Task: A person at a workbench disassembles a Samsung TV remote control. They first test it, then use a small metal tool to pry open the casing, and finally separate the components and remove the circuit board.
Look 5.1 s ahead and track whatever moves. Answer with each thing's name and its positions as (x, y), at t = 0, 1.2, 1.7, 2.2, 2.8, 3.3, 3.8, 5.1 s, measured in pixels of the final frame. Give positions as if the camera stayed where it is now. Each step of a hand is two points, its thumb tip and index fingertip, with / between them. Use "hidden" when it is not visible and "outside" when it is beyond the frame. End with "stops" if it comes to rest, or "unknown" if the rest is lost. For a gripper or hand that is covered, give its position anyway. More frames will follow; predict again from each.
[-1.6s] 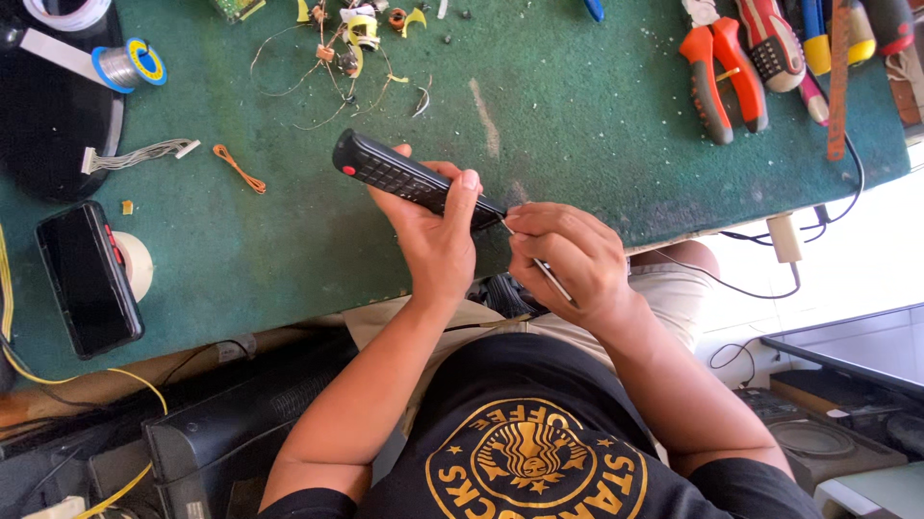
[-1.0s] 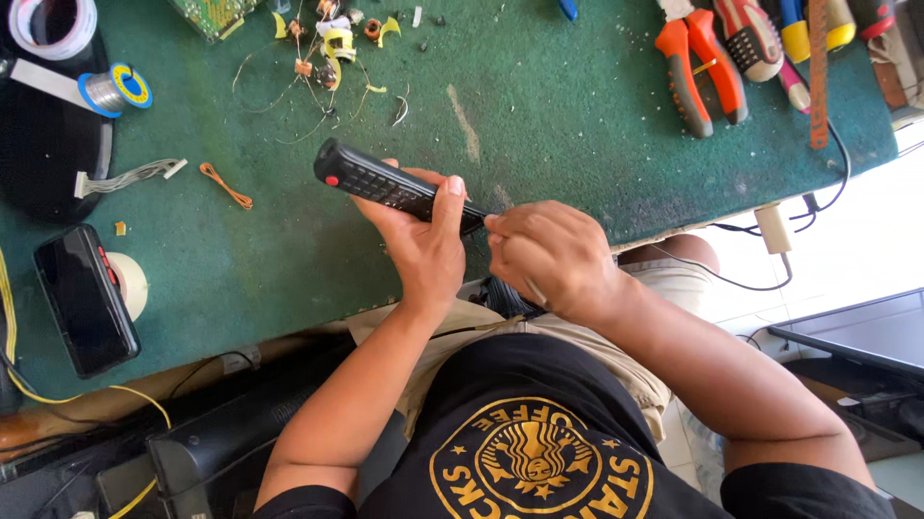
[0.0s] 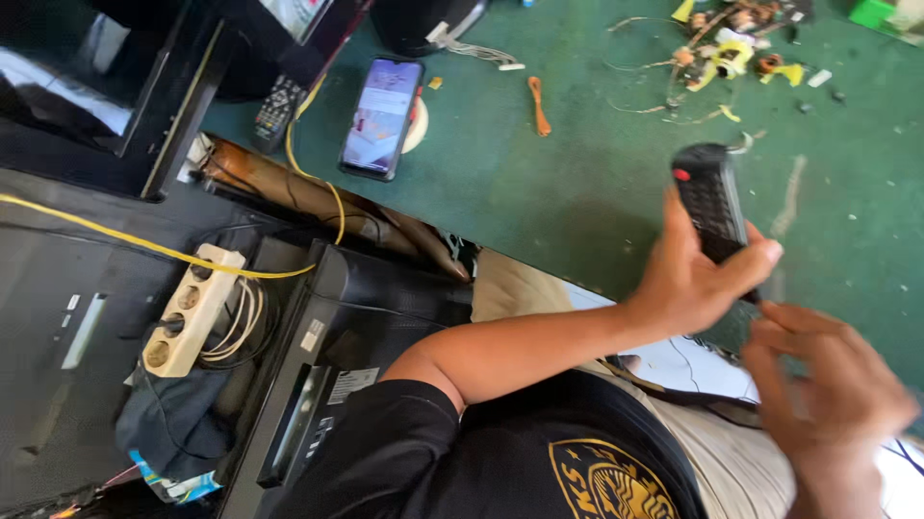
black Samsung TV remote: (716, 219) (738, 240) (742, 243) (741, 243) (741, 245) (743, 246) (744, 247) (716, 202)
left hand: (770, 254)/(737, 224) (769, 277)/(752, 245) (771, 281)/(750, 242) (771, 282)/(748, 243) (771, 284)/(751, 245) (772, 283)/(749, 245) (773, 283)/(751, 244) (751, 243)/(714, 166)
right hand: (762, 332)/(766, 342) (788, 363)/(799, 355) (790, 365)/(801, 354) (785, 362)/(798, 359) (784, 364)/(799, 362) (785, 365)/(800, 362) (785, 368)/(798, 360) (758, 321)/(782, 329)

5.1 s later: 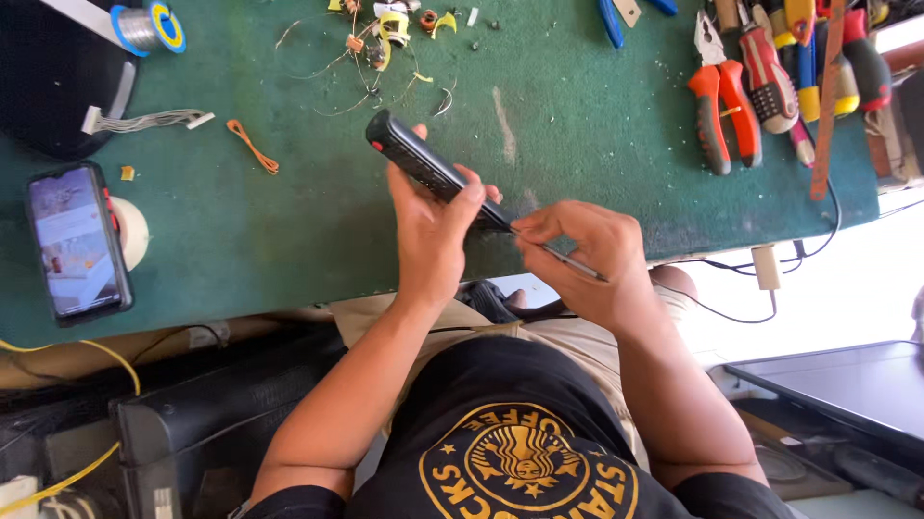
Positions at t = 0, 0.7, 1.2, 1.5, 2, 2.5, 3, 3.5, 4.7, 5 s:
black Samsung TV remote: (437, 173) (434, 175) (433, 177) (434, 173) (435, 174) (436, 171) (434, 173) (435, 171) (416, 174) (414, 170)
thin metal pry tool: (560, 255) (543, 275) (560, 247) (556, 246) (545, 288) (547, 283) (550, 278) (571, 228) (544, 286) (539, 263)
left hand: (479, 194)/(421, 141) (479, 222)/(407, 148) (488, 225)/(412, 152) (489, 222)/(416, 153) (487, 217)/(415, 158) (491, 219)/(418, 153) (498, 215)/(412, 153) (488, 222)/(426, 159) (453, 221)/(424, 168) (448, 220)/(423, 164)
right hand: (517, 255)/(534, 253) (515, 255)/(529, 268) (521, 249)/(536, 250) (518, 250)/(534, 247) (522, 260)/(529, 276) (527, 254)/(543, 251) (520, 257)/(533, 276) (522, 253)/(544, 245) (506, 276)/(516, 275) (499, 268)/(512, 266)

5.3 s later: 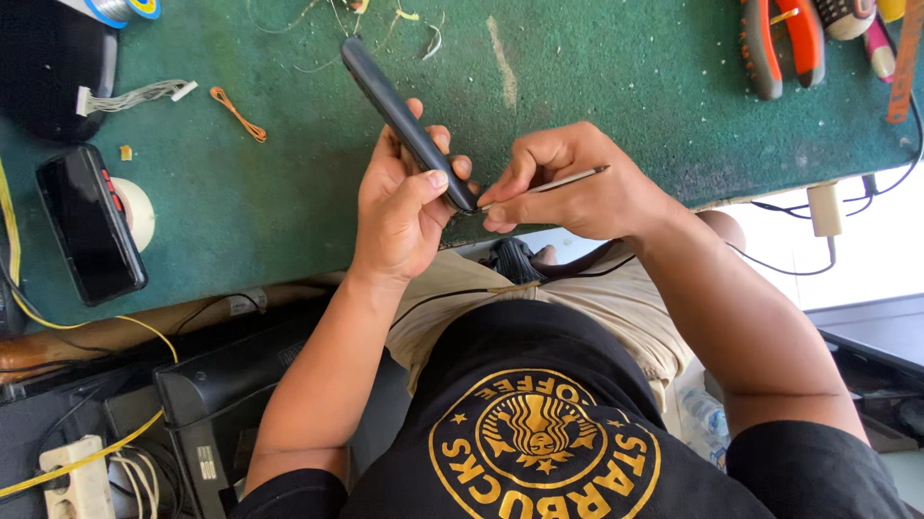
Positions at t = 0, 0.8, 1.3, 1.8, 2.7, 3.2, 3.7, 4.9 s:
black Samsung TV remote: (409, 127) (431, 121) (500, 161) (469, 139) (477, 136) (469, 121) (467, 125) (528, 139)
thin metal pry tool: (546, 187) (666, 229) (602, 192) (613, 177) (567, 211) (555, 204) (565, 213) (642, 195)
left hand: (446, 186)/(419, 116) (465, 205)/(433, 100) (476, 204)/(459, 98) (459, 134)/(397, 33) (463, 155)/(398, 58) (459, 141)/(395, 49) (452, 133)/(392, 45) (525, 161)/(481, 69)
right hand: (496, 226)/(511, 213) (613, 215)/(612, 198) (528, 213)/(535, 169) (593, 163)/(557, 126) (514, 202)/(533, 201) (515, 187)/(527, 209) (529, 197)/(541, 215) (581, 194)/(601, 207)

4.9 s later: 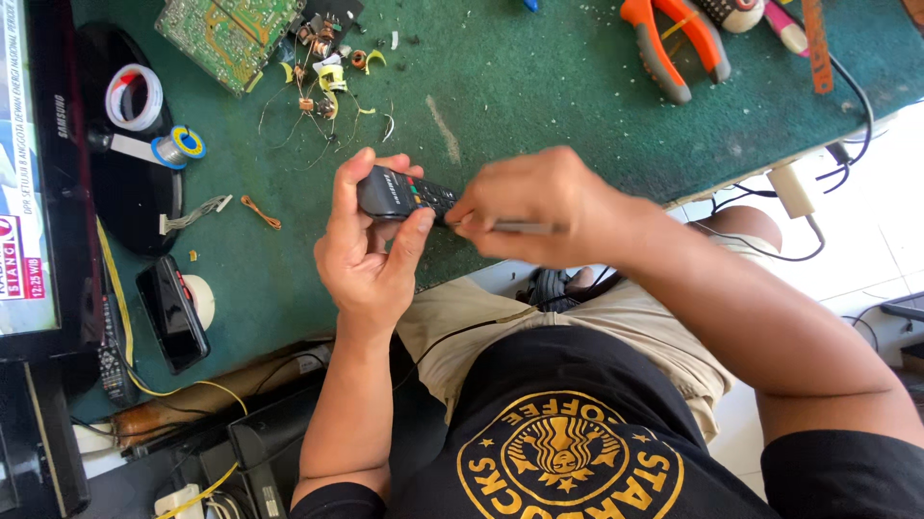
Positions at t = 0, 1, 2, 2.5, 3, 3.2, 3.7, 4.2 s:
black Samsung TV remote: (422, 199) (398, 178) (386, 161) (386, 167) (373, 168) (380, 172) (375, 179) (372, 173)
thin metal pry tool: (510, 226) (484, 258) (464, 203) (467, 195) (449, 245) (473, 211) (478, 205) (448, 241)
left hand: (426, 215)/(366, 159) (418, 197)/(343, 132) (400, 178)/(338, 118) (391, 166)/(330, 121) (383, 165)/(324, 125) (389, 171)/(324, 127) (384, 171)/(339, 141) (395, 189)/(317, 145)
right hand: (457, 236)/(477, 243) (440, 244)/(455, 252) (417, 206)/(438, 210) (425, 203)/(436, 199) (412, 221)/(425, 231) (434, 213)/(454, 213) (437, 210)/(454, 212) (416, 210)/(431, 225)

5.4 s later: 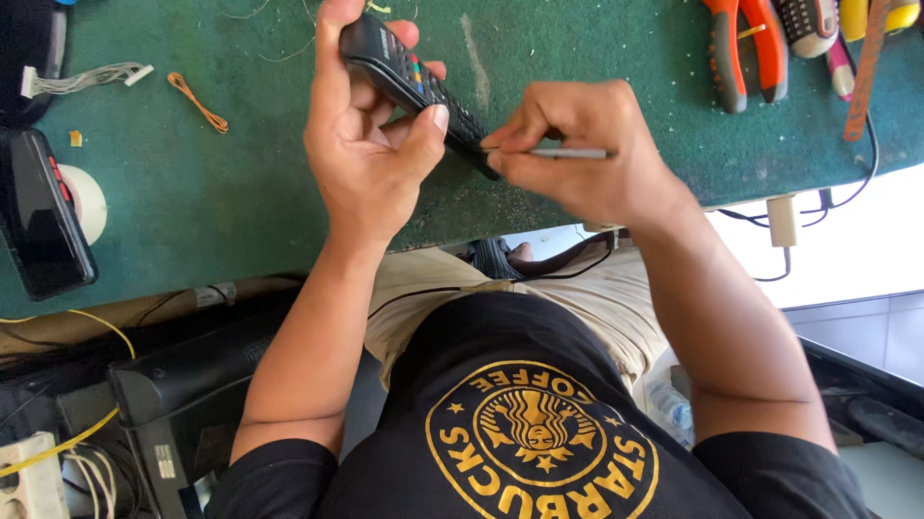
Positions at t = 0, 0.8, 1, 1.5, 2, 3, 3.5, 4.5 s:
black Samsung TV remote: (423, 95) (434, 91) (452, 98) (462, 104) (430, 115) (439, 111) (466, 115) (442, 102)
thin metal pry tool: (549, 151) (551, 189) (566, 190) (567, 198) (563, 198) (556, 198) (574, 200) (557, 167)
left hand: (439, 113)/(356, 20) (434, 105)/outside (458, 119)/(359, 6) (471, 131)/(432, 43) (455, 138)/(392, 53) (445, 135)/(398, 27) (480, 135)/(447, 36) (399, 85)/(411, 12)
right hand: (489, 164)/(524, 170) (497, 177)/(522, 184) (510, 175)/(543, 188) (521, 187)/(544, 195) (493, 188)/(505, 204) (495, 196)/(534, 200) (515, 196)/(546, 203) (492, 160)/(529, 166)

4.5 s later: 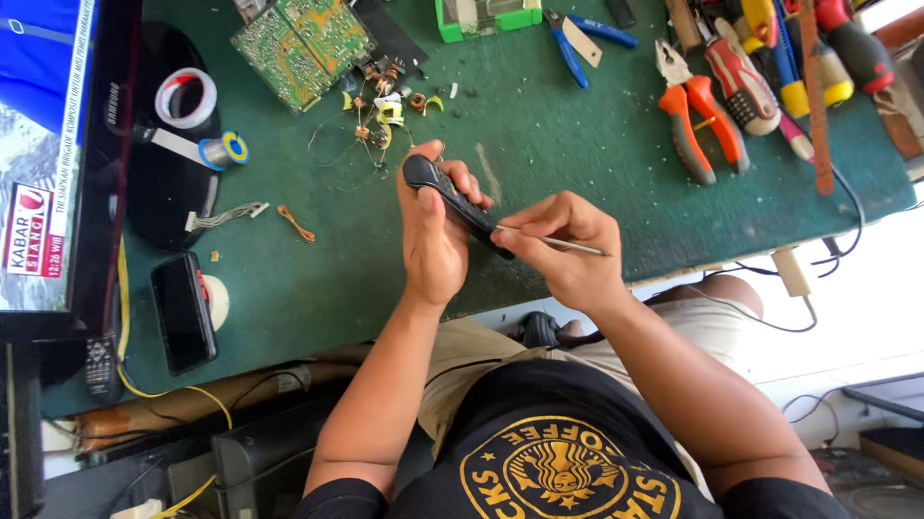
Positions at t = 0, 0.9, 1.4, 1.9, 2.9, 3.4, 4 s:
black Samsung TV remote: (459, 206) (461, 203) (455, 192) (467, 200) (450, 197) (441, 194) (438, 198)
thin metal pry tool: (553, 242) (530, 283) (524, 270) (543, 214) (541, 234) stops
left hand: (428, 199)/(436, 153) (450, 211)/(444, 162) (470, 212)/(442, 156) (474, 203)/(449, 154) (462, 208)/(431, 164) (458, 207)/(426, 165) (451, 206)/(417, 166)
right hand: (502, 242)/(531, 243) (488, 246)/(502, 261) (492, 239)/(503, 261) (493, 220)/(515, 220) (494, 234)/(514, 234) (484, 232)/(501, 249) (492, 241)/(514, 235)

